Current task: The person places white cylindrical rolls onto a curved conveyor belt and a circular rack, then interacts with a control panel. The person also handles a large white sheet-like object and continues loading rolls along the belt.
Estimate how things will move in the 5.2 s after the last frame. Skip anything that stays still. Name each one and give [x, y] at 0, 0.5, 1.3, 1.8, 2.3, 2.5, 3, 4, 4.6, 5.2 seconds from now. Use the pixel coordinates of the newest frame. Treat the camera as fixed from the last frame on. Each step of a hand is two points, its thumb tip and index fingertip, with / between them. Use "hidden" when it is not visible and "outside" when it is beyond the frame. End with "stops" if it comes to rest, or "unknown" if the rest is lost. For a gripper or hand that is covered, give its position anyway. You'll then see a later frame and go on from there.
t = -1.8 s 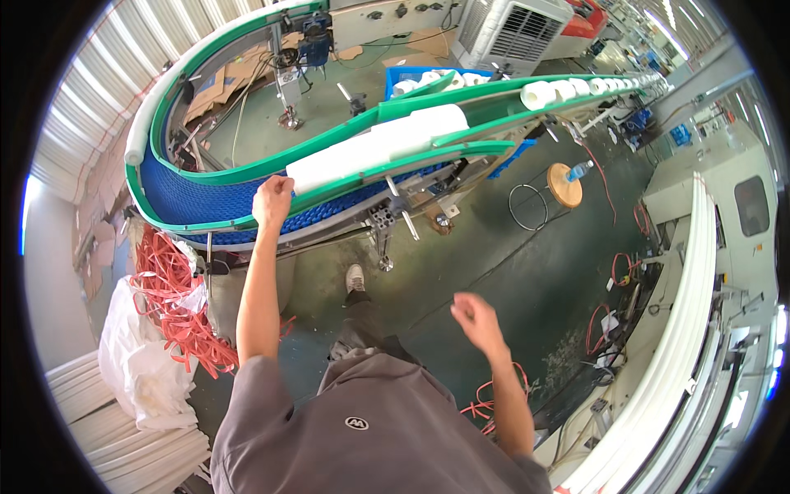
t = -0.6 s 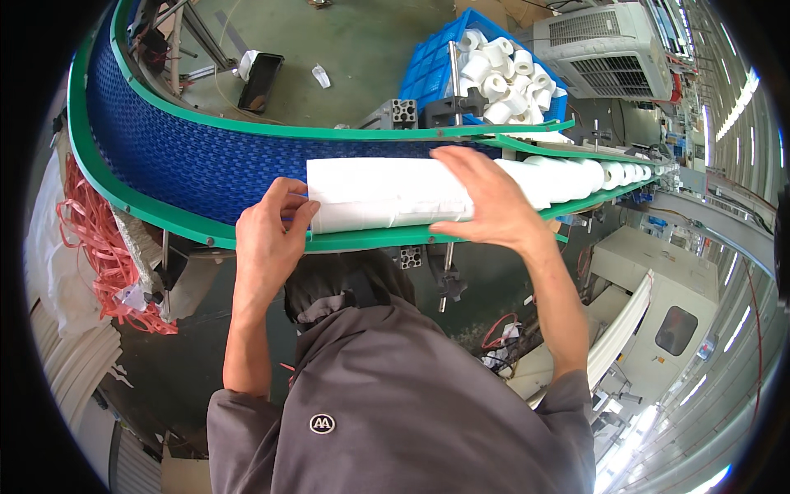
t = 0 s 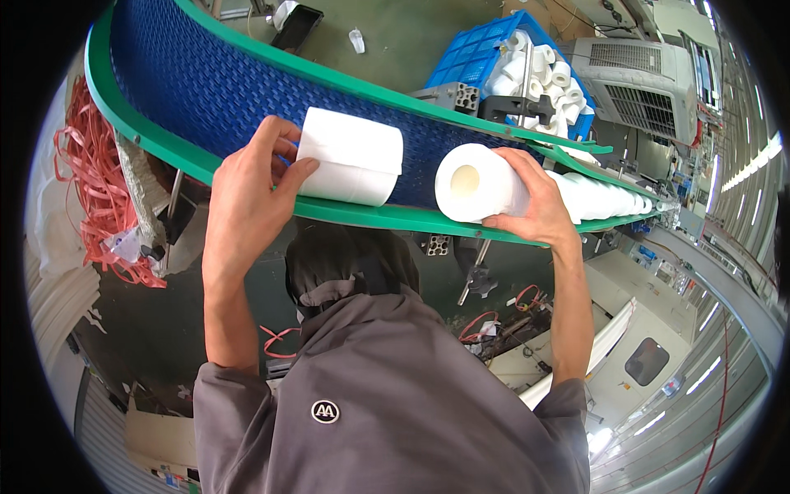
white paper roll: [349, 157] [335, 145] [195, 104] hidden hidden hidden hidden hidden hidden hidden
white paper roll: [479, 183] [424, 174] [424, 174] [424, 174] hidden hidden hidden hidden hidden hidden
white paper roll: hidden [491, 183] [470, 183] [363, 152] [311, 140] [331, 145] [301, 137] [277, 132] [262, 128] [231, 117]
white paper roll: hidden hidden hidden [452, 170] [428, 179] [425, 183] [385, 155] stops
white paper roll: hidden hidden hidden hidden hidden hidden [485, 196] [455, 171] stops
white paper roll: hidden hidden hidden hidden hidden hidden hidden [518, 194] [533, 196] [492, 183]
left hand: [310, 163]/[297, 140] [302, 142]/[295, 121] [283, 174]/[296, 139] [335, 155]/[326, 113] [278, 143]/[270, 104] [300, 144]/[289, 106] [266, 128]/[267, 94] [238, 118]/[240, 89] [228, 112]/[231, 86] [200, 101]/[204, 77]
right hand: [486, 220]/[496, 154] [485, 223]/[491, 151] [481, 226]/[487, 156] [455, 205]/[458, 134] [477, 219]/[477, 149] [474, 220]/[475, 148] [501, 227]/[505, 158] [516, 219]/[518, 165] [539, 230]/[544, 176] [530, 221]/[540, 167]

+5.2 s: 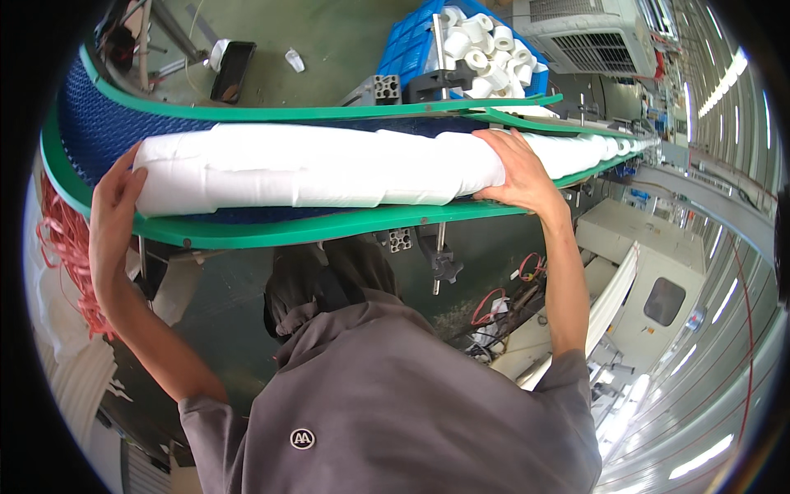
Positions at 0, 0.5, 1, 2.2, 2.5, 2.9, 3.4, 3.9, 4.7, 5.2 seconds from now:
white paper roll: [173, 175] [148, 173] [160, 172] [187, 173] [144, 168] [158, 171] [164, 171] hidden hidden hidden
white paper roll: [253, 165] [253, 165] [253, 165] [253, 165] [253, 165] [253, 165] [227, 174] [208, 127] hidden hidden
white paper roll: [410, 168] [410, 168] [407, 169] [416, 168] [400, 173] [654, 71] [562, 21] hidden hidden hidden
white paper roll: [473, 164] [479, 171] hidden [490, 170] [490, 170] [490, 170] hidden hidden hidden hidden
left hand: [142, 171]/[142, 147] [117, 165]/[123, 147] [132, 165]/[137, 145] [173, 140]/[163, 132] [131, 140]/[130, 126] [145, 137]/[144, 130] [146, 146]/[149, 134] unknown
right hand: [486, 193]/[480, 135] [497, 203]/[492, 144] [408, 201]/[403, 122] [392, 207]/[384, 137] [400, 213]/[400, 130] [636, 103]/[693, 115] [221, 227]/[227, 147] [221, 246]/[316, 2] [487, 274]/[484, 272] [364, 359]/[356, 361]

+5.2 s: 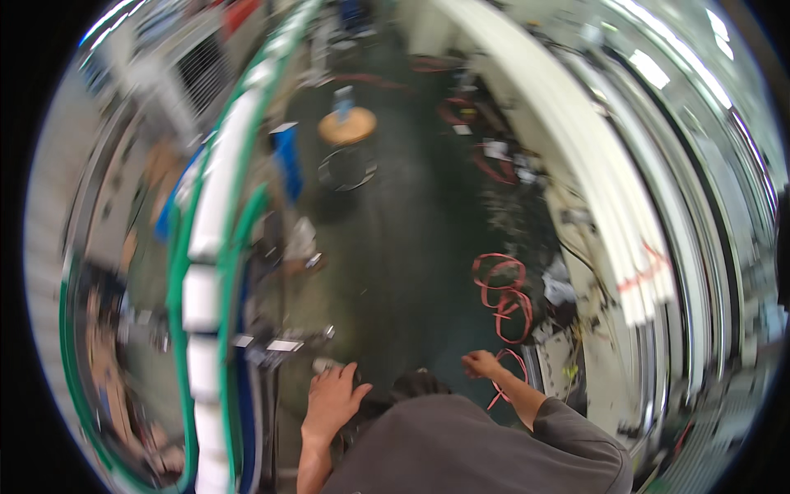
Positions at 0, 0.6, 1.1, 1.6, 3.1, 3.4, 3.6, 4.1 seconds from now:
bunch of long white tubes: hidden hidden hidden hidden [698, 259] [740, 261] [745, 260] [760, 269]
left hand: [370, 385]/[354, 366] [472, 334]/[458, 322] [631, 288]/[637, 278] [642, 315]/[644, 281] [707, 247]/[703, 246] [744, 247]/[742, 251] [750, 249]/[746, 251] [759, 243]/[758, 246]
right hand: [465, 360]/[467, 367] [541, 376]/[538, 376] [652, 315]/[654, 311] [639, 282]/[642, 258] [703, 422]/[705, 419] unknown

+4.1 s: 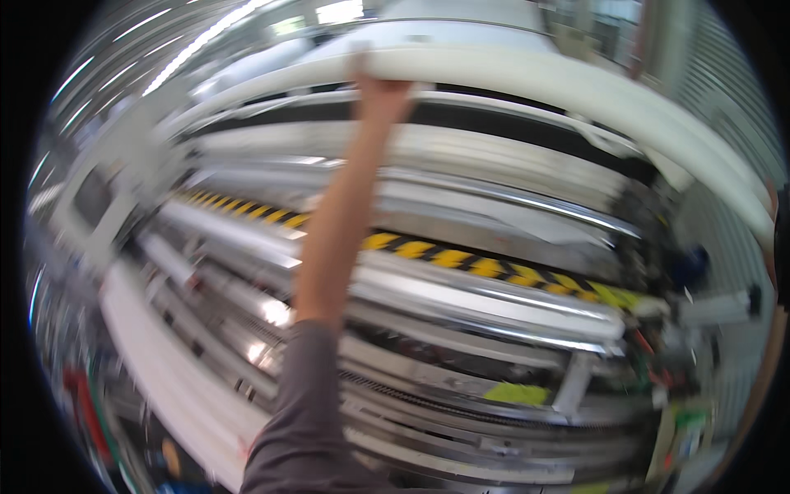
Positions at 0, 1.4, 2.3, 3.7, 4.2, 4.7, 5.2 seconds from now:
bunch of long white tubes: hidden hidden hidden [256, 413] [342, 125] [439, 31] [516, 111]
left hand: [364, 47]/[391, 44] [337, 473]/[329, 471] [283, 477]/[245, 461] [215, 415]/[231, 392] [240, 147]/[281, 123] [411, 27]/[431, 29] [504, 126]/[506, 125]
right hand: [777, 214]/[772, 204] [659, 295]/[675, 267] [275, 457]/[243, 437] [615, 488]/[632, 465] unknown

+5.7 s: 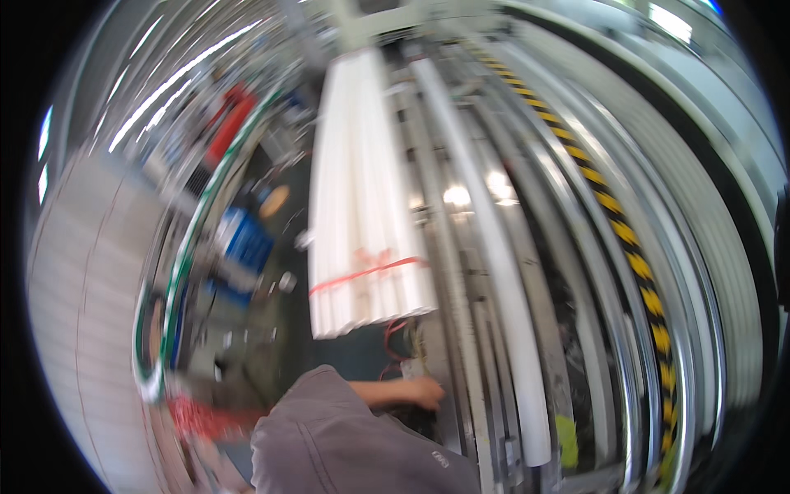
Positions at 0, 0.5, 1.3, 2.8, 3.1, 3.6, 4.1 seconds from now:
left hand: [435, 409]/[431, 402] [290, 381]/[295, 382] [212, 370]/[213, 373] [173, 352]/[175, 353] [160, 353]/[156, 352] [227, 281]/[230, 281] [278, 293]/[279, 296]
right hand: [677, 469]/[692, 461] [371, 384]/[376, 380] [232, 330]/[234, 327] [167, 321]/[165, 317] [194, 315]/[194, 313] [238, 292]/[241, 291] [278, 285]/[291, 280]

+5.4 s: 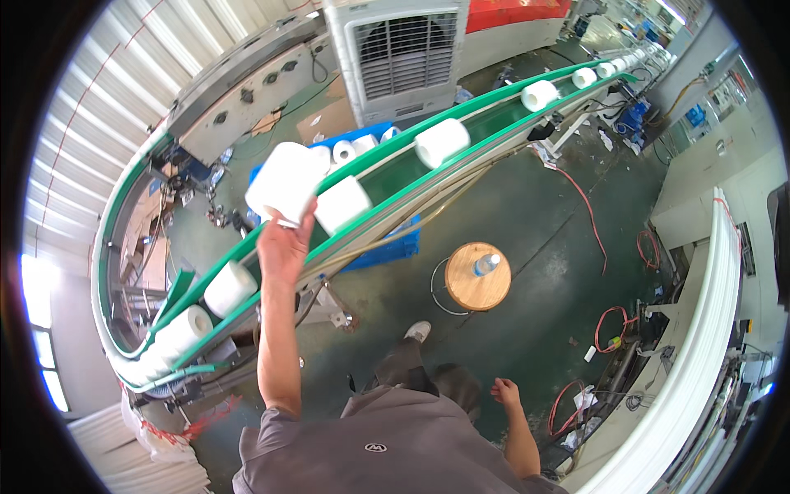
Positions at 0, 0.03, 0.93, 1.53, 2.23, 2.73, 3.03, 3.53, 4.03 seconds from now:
left hand: [272, 210]/[294, 194] [270, 205]/[293, 188] [515, 352]/[507, 354] [522, 321]/[519, 326] [621, 157]/[618, 161] [604, 190]/[602, 196] [617, 159]/[617, 163] [667, 128]/[665, 130] [678, 133]/[676, 135]
right hand: [496, 378]/[494, 380] [498, 379]/[496, 382] [594, 347]/[595, 360] [642, 277]/[648, 289] [648, 224]/[649, 234] [664, 206]/[665, 210] [667, 188]/[667, 195] [671, 159]/[671, 169] [687, 149]/[685, 154]

